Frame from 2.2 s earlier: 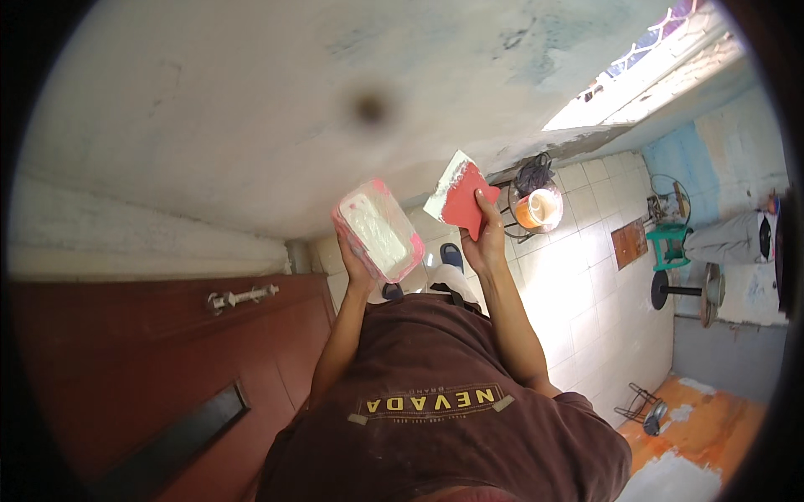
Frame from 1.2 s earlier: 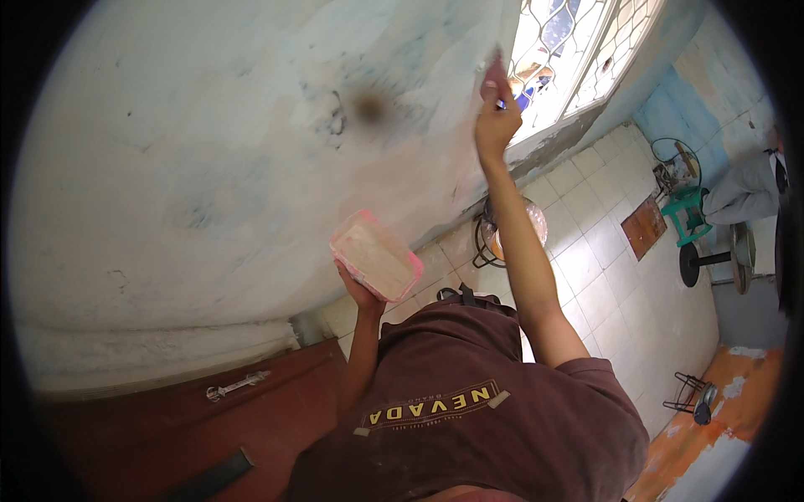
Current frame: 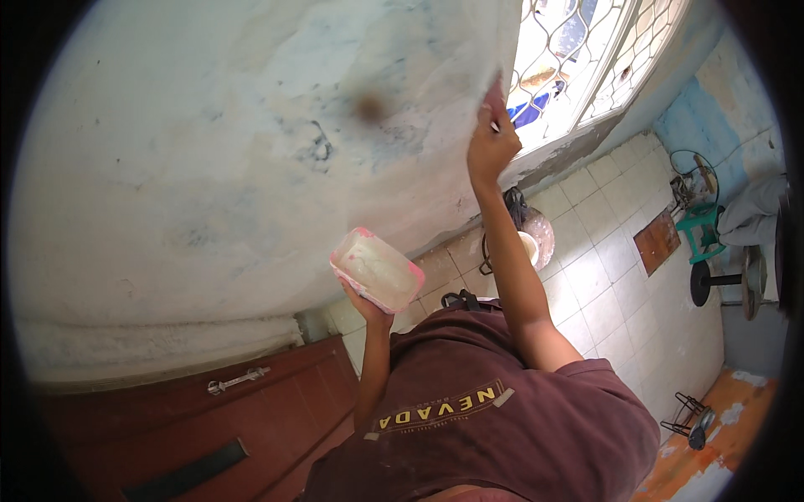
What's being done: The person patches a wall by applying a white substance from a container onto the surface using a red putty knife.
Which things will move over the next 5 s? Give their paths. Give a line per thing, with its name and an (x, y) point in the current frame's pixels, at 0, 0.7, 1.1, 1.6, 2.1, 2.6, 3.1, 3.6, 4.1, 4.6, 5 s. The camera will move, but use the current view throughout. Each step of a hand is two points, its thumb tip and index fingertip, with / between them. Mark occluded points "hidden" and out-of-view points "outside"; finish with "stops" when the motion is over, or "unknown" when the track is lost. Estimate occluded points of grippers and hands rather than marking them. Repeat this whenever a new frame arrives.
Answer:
red putty knife: (494, 100) (423, 195) (387, 267) (387, 252) (375, 256) (366, 252) (364, 278) (362, 285) (365, 274) (381, 259) (389, 251)
left hand: (339, 279)/(354, 252) (347, 269)/(364, 245) (347, 273)/(369, 246) (340, 286)/(362, 255) (341, 281)/(363, 250) (347, 277)/(372, 247) (339, 284)/(360, 254) (344, 285)/(358, 259) (347, 284)/(359, 258) (335, 282)/(360, 248) (343, 273)/(370, 242)
right hand: (467, 111)/(484, 84) (432, 197)/(427, 192) (392, 272)/(398, 267) (392, 259)/(396, 253) (387, 267)/(390, 260) (373, 267)/(377, 258) (374, 286)/(378, 274) (376, 295)/(375, 287) (377, 288)/(377, 276) (382, 258)/(387, 251) (395, 253)/(397, 246)

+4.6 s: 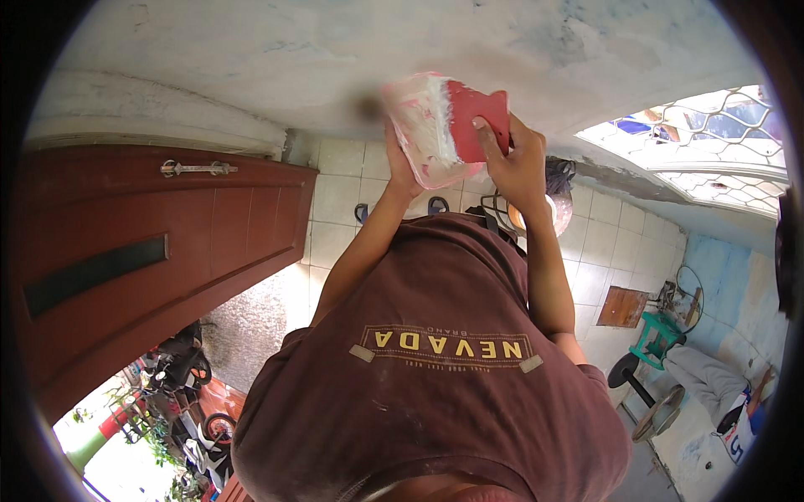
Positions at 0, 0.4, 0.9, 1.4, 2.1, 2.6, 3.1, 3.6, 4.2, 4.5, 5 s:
pink plastic container of white putty: (428, 131) (440, 131) (449, 127) (479, 124) (467, 121) (459, 131) (458, 132) (466, 132) stops
red putty knife: (471, 122) (476, 121) (530, 117) (514, 138) (518, 131) (649, 107) (597, 79) (525, 30) (553, 22) (697, 92) (688, 78)
left hand: (385, 113)/(434, 98) (400, 109)/(448, 100) (409, 104)/(450, 98) (442, 91)/(492, 100) (429, 93)/(477, 97) (433, 120)/(455, 105) (430, 113)/(462, 112) (448, 111)/(472, 110) (445, 106)/(477, 108) (438, 114)/(465, 110) (454, 118)/(471, 108)
right hand: (475, 121)/(481, 119) (483, 127)/(486, 123) (536, 128)/(537, 119) (521, 140)/(522, 137) (530, 132)/(529, 123) (644, 109)/(649, 106) (586, 87)/(610, 70) (516, 56)/(541, 25) (540, 49)/(572, 20) (672, 81)/(699, 81) (677, 77)/(695, 73)

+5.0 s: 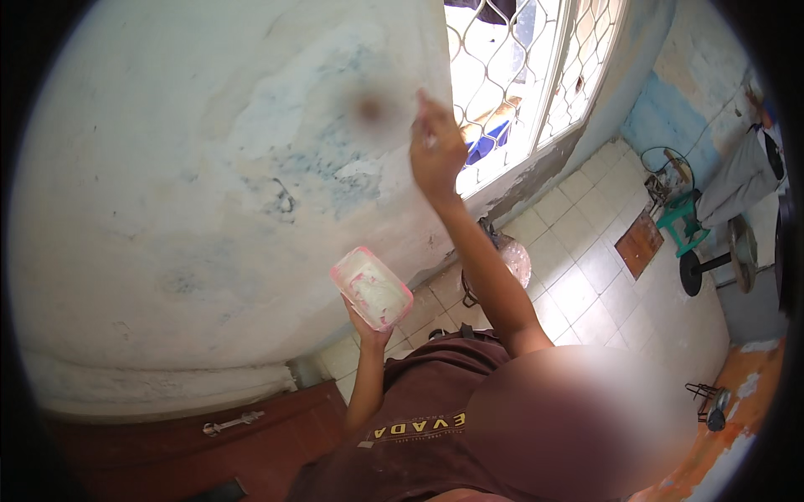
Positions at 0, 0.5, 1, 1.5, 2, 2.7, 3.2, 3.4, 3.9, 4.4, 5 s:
red putty knife: (421, 107) (412, 122) (384, 135) (379, 119) (380, 111) (395, 124) (432, 83) (408, 117) (398, 102) (395, 88) (426, 89)
left hand: (355, 291)/(362, 274) (345, 286)/(364, 270) (353, 281)/(372, 266) (351, 286)/(369, 269) (351, 285)/(370, 269) (351, 286)/(367, 269) (351, 295)/(359, 278) (352, 290)/(363, 273) (344, 293)/(362, 273) (354, 291)/(364, 275) (339, 294)/(358, 277)
right hand: (417, 117)/(419, 97) (412, 131)/(409, 106) (386, 146)/(387, 117) (391, 118)/(384, 89) (393, 118)/(389, 89) (395, 133)/(402, 107) (436, 93)/(435, 77) (416, 120)/(412, 103) (409, 112)/(401, 91) (398, 117)/(400, 88) (426, 93)/(427, 75)

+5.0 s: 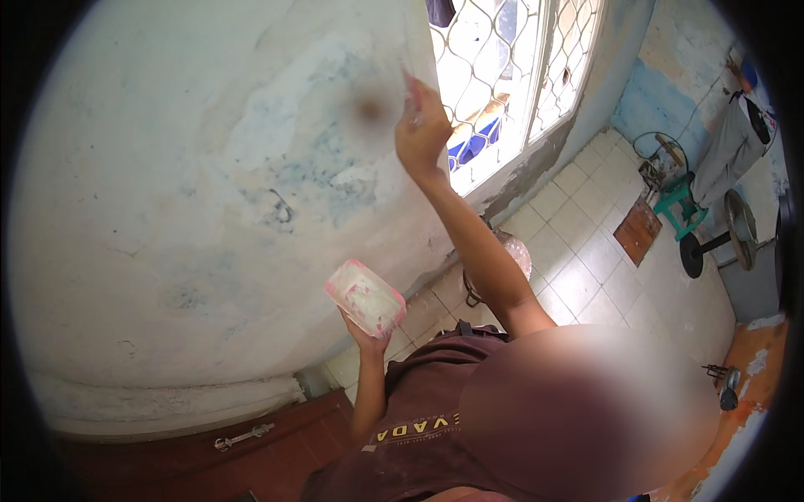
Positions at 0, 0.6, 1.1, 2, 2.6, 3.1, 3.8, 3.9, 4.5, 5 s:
red putty knife: (411, 92) (401, 92) (434, 58) (377, 158) (359, 183) (383, 165) (390, 190) (419, 169) (436, 187) (408, 133)
left hand: (340, 302)/(358, 284) (338, 305)/(355, 284) (339, 308)/(354, 286) (363, 307)/(357, 290) (337, 311)/(353, 292) (345, 307)/(356, 291) (343, 304)/(358, 286) (351, 306)/(356, 288) (354, 312)/(352, 295) (338, 319)/(353, 300)
right hand: (410, 96)/(411, 78) (404, 95)/(402, 86) (426, 64)/(432, 63) (388, 164)/(381, 147) (378, 189)/(368, 175) (387, 173)/(390, 146) (390, 198)/(390, 184) (423, 171)/(423, 163) (442, 183)/(442, 183) (410, 143)/(409, 127)

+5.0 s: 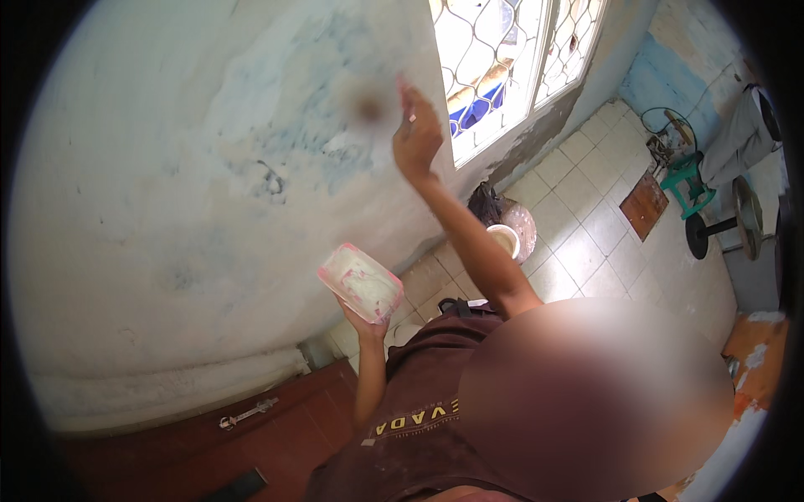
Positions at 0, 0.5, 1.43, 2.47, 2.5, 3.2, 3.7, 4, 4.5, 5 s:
pink plastic container of white putty: (361, 282) (370, 274) (369, 289) (405, 257) (404, 258) (402, 259) (397, 271) stops
red putty knife: (404, 95) (448, 55) (431, 87) (398, 39) (411, 10) outside outside outside outside (454, 18)
left hand: (337, 290)/(352, 270) (346, 278)/(364, 258) (346, 289)/(365, 271) (384, 266)/(390, 244) (380, 267)/(389, 245) (377, 270)/(391, 245) (374, 286)/(384, 261) (374, 280)/(386, 256) (372, 280)/(385, 256) (376, 285)/(391, 260)
right hand: (407, 106)/(406, 89) (450, 65)/(454, 60) (429, 90)/(431, 82) (387, 35)/(378, 9) (408, 16)/outside outside outside (390, 25)/outside (414, 11)/outside (468, 17)/(465, 13)

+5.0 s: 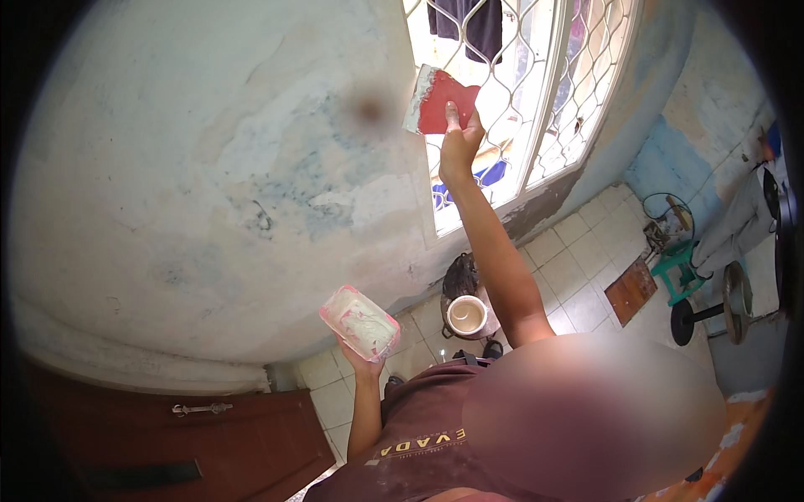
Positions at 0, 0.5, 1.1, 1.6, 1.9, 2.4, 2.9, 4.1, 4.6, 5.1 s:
pink plastic container of white putty: (361, 323) (365, 321) (384, 320) (395, 318) (394, 316) (400, 286) (403, 289) (392, 339) (398, 346) (404, 344)
red putty knife: (441, 102) (440, 102) (441, 98) (431, 75) (395, 89) (444, 235) (412, 276) (411, 330) (415, 336) (422, 333)
small white spoon: hidden hidden hidden hidden hidden (480, 321) hidden (478, 330) (472, 321) (464, 319)
left hand: (335, 327)/(354, 309) (342, 325)/(357, 306) (365, 329)/(375, 309) (374, 327)/(384, 306) (372, 327)/(383, 305) (363, 297)/(381, 271) (364, 298)/(387, 272) (371, 337)/(389, 329) (381, 341)/(400, 336) (381, 339)/(402, 333)
right hand: (452, 102)/(454, 96) (448, 103)/(447, 95) (451, 98)/(446, 90) (441, 76)/(435, 68) (402, 86)/(394, 80) (450, 240)/(450, 236) (416, 276)/(418, 273) (474, 331)/(474, 326) (470, 324)/(472, 313) (466, 319)/(467, 318)

